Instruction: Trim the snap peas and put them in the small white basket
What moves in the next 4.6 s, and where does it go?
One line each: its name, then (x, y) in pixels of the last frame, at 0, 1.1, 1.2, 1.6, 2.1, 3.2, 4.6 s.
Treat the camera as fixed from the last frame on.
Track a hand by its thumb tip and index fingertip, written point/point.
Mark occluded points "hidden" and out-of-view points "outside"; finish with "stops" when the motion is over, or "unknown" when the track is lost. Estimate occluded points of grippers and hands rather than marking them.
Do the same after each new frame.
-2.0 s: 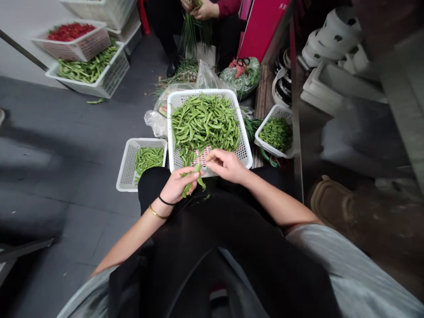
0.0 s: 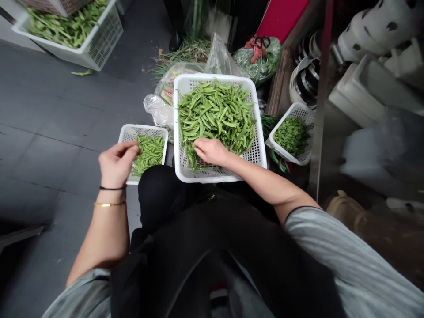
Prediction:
green snap pea pod: hidden (217, 184) (218, 186) (212, 200) (198, 191) hidden hidden
right hand: (197, 149)/(196, 150) (225, 190)/(224, 192) (227, 188)/(228, 190) (229, 189)/(227, 180) (225, 182)/(221, 187) (195, 163)/(199, 159) (242, 170)/(242, 175)

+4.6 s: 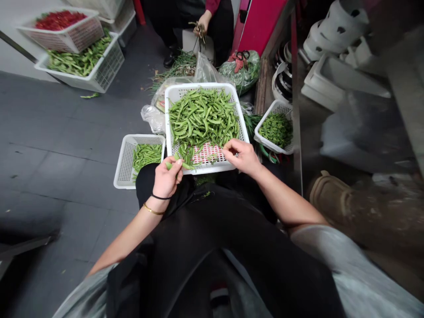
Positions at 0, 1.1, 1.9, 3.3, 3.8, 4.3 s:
green snap pea pod: (185, 165) (190, 178) (165, 164) (166, 173) (168, 165) (175, 163)
left hand: (186, 161)/(181, 165) (191, 187)/(189, 181) (164, 151)/(170, 155) (170, 161)/(165, 162) (184, 162)/(183, 159) (194, 162)/(190, 160)
right hand: (220, 154)/(221, 159) (198, 178)/(202, 179) (213, 158)/(217, 158) (210, 154)/(212, 155) (196, 152)/(200, 152) (200, 167)/(201, 169)

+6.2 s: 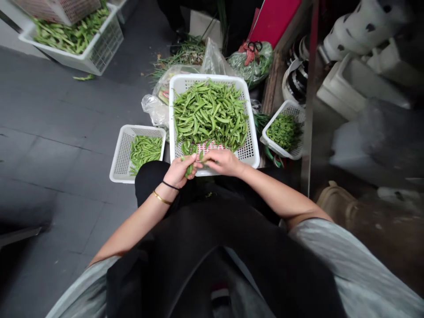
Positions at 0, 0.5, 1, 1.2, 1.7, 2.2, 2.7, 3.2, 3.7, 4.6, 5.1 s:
green snap pea pod: (201, 157) (207, 169) (201, 166) (202, 166) (168, 153) hidden hidden hidden hidden hidden hidden
green snap pea pod: hidden hidden hidden hidden hidden hidden (204, 159) (203, 180) (189, 159) hidden hidden
left hand: (199, 156)/(199, 161) (212, 166)/(206, 162) (199, 161)/(190, 159) (202, 166)/(198, 159) (174, 139)/(171, 143) (186, 152)/(185, 154) (205, 152)/(197, 155) (209, 177)/(210, 175) (190, 147)/(188, 150) (206, 158)/(202, 164) (209, 164)/(206, 165)
right hand: (206, 161)/(203, 161) (211, 158)/(213, 160) (217, 166)/(215, 158) (212, 166)/(213, 168) (216, 153)/(213, 155) (196, 160)/(196, 161) (211, 164)/(213, 166) (227, 158)/(228, 159) (216, 150)/(218, 151) (210, 165)/(212, 166) (219, 155)/(220, 157)

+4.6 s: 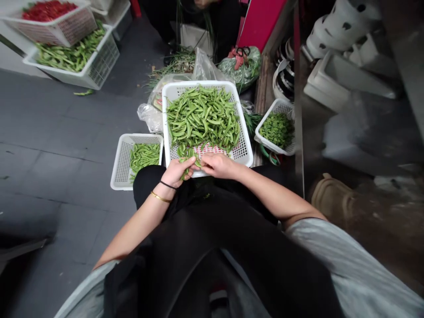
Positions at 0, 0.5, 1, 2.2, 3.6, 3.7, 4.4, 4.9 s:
green snap pea pod: (197, 163) (194, 167) (198, 173) hidden hidden hidden hidden hidden
left hand: (198, 159)/(196, 166) (201, 164)/(199, 166) (206, 179)/(203, 176) (149, 153)/(146, 144) (208, 186)/(204, 190) (194, 170)/(197, 176) (179, 159)/(180, 160) (204, 184)/(202, 185)
right hand: (203, 166)/(205, 167) (210, 156)/(213, 158) (203, 175)/(208, 176) (197, 164)/(204, 165) (200, 181)/(206, 183) (197, 173)/(202, 179) (195, 158)/(198, 156) (210, 189)/(212, 191)

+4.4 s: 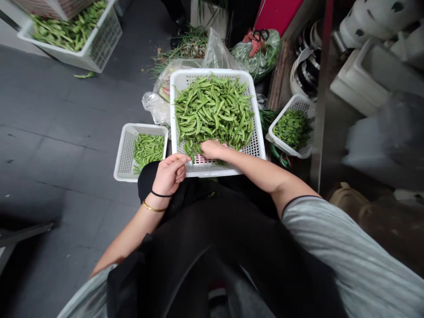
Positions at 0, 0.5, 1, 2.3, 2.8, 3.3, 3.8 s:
green snap pea pod: hidden (211, 189) (202, 190) hidden hidden hidden hidden
green snap pea pod: hidden hidden hidden (202, 161) (205, 165) (201, 159) (200, 182)
left hand: (189, 159)/(189, 159) (216, 190)/(212, 188) (215, 197)/(212, 198) (199, 159)/(198, 163) (205, 162)/(197, 162) (201, 154)/(193, 157) (204, 179)/(204, 177)
right hand: (203, 155)/(205, 153) (221, 195)/(222, 196) (213, 191)/(213, 191) (206, 163)/(199, 160) (213, 166)/(204, 165) (208, 163)/(210, 161) (233, 155)/(231, 157)

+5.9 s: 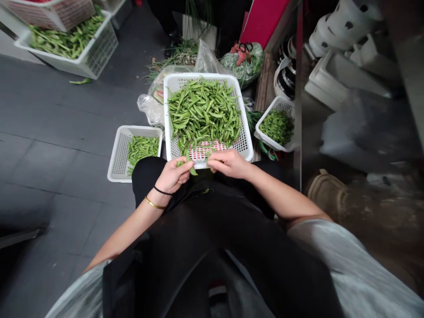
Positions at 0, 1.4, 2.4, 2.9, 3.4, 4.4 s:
green snap pea pod: (191, 168) (164, 160) hidden hidden hidden hidden
green snap pea pod: hidden hidden (200, 165) (192, 169) (191, 169) (194, 165)
left hand: (196, 165)/(190, 168) (166, 144)/(167, 152) (201, 160)/(193, 161) (194, 171)/(201, 164) (203, 160)/(202, 163) (199, 157)/(197, 158)
right hand: (206, 166)/(207, 171) (210, 173)/(209, 175) (202, 168)/(207, 168) (220, 144)/(221, 144) (207, 157)/(204, 166) (203, 173)/(197, 169)

